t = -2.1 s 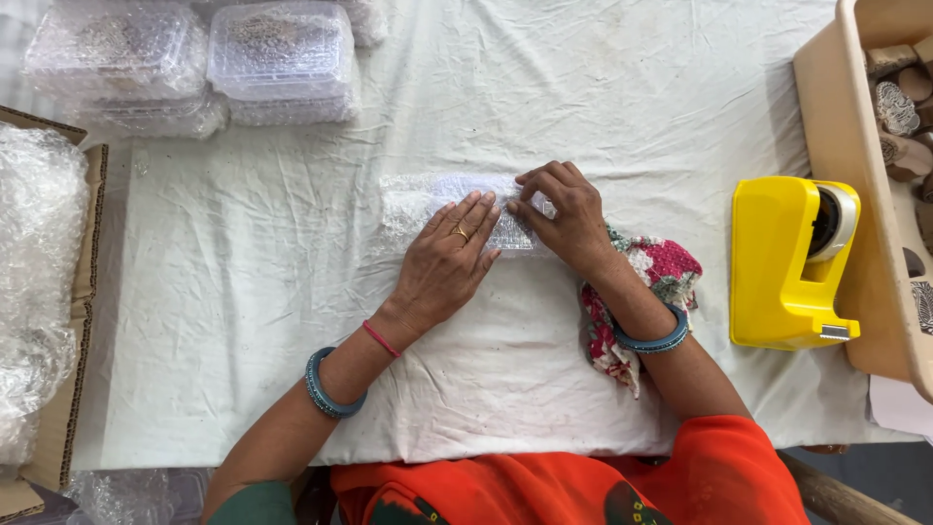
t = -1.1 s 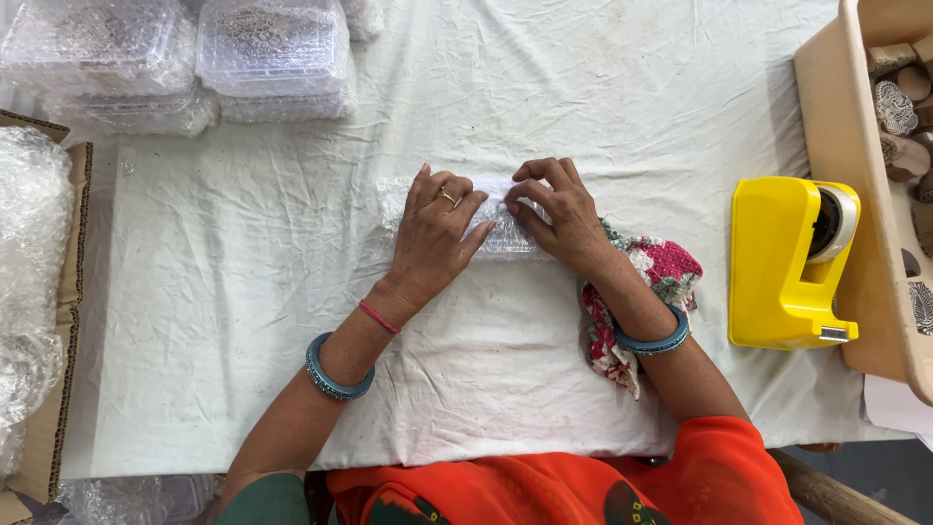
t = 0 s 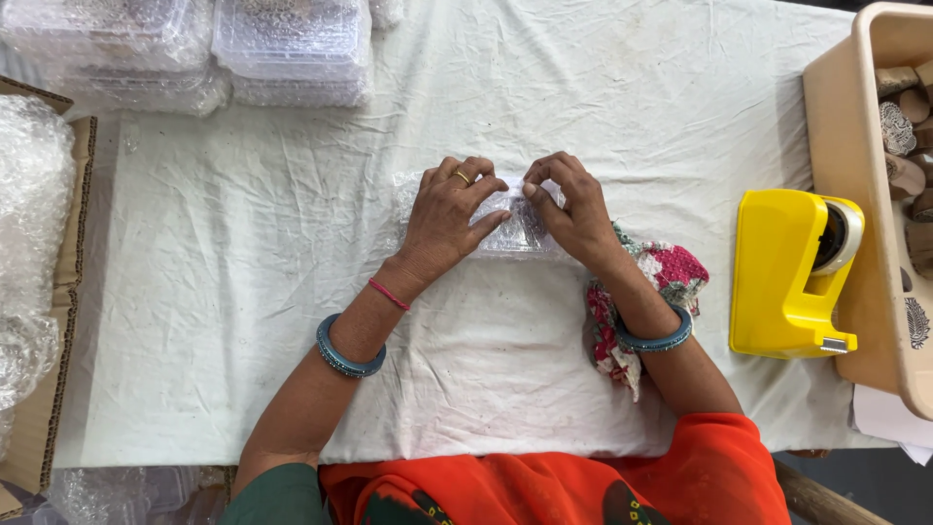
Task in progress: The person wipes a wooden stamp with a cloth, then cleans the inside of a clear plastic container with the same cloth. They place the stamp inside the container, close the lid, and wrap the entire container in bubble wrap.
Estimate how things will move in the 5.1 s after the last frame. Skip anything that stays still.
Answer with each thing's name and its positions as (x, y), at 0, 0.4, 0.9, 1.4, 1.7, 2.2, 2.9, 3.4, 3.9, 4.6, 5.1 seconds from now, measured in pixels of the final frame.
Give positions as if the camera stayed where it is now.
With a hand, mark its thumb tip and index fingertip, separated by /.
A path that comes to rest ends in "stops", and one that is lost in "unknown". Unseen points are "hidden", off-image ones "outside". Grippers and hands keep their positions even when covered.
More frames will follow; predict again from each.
left hand: (510, 219)/(502, 191) (507, 218)/(501, 197) (505, 216)/(511, 184) (504, 216)/(509, 186) (504, 217)/(499, 175) (505, 220)/(508, 186) (510, 216)/(511, 188) (518, 238)/(508, 190) (515, 239)/(508, 189) (517, 238)/(509, 191) (521, 211)/(503, 191)
right hand: (526, 185)/(530, 185) (527, 182)/(529, 183) (521, 183)/(529, 174) (566, 153)/(561, 151) (581, 163)/(577, 158) (604, 189)/(607, 141) (547, 233)/(562, 205) (551, 232)/(563, 213) (549, 242)/(561, 229) (552, 205)/(561, 203) (541, 200)/(548, 175)

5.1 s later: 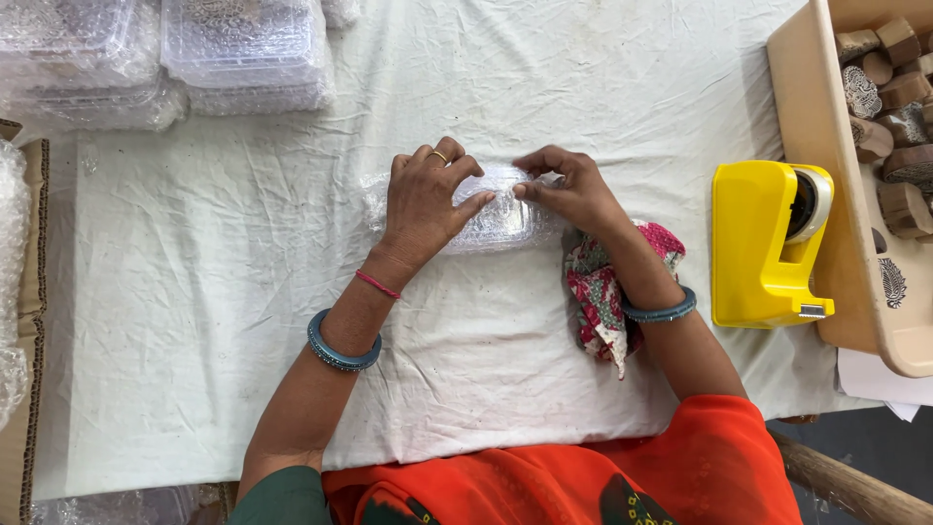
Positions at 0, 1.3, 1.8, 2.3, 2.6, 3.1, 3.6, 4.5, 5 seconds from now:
left hand: (495, 201)/(476, 182) (455, 175)/(463, 154) (460, 180)/(456, 167) (466, 176)/(454, 162) (469, 185)/(454, 181) (459, 179)/(448, 189) (465, 198)/(456, 190) stops
right hand: (515, 188)/(520, 163) (499, 193)/(481, 177) (478, 171)/(489, 168) (490, 148)/(492, 145) (495, 147)/(493, 144) (488, 202)/(486, 191) (493, 193)/(494, 188) (513, 206)/(512, 200) (515, 204)/(505, 183)

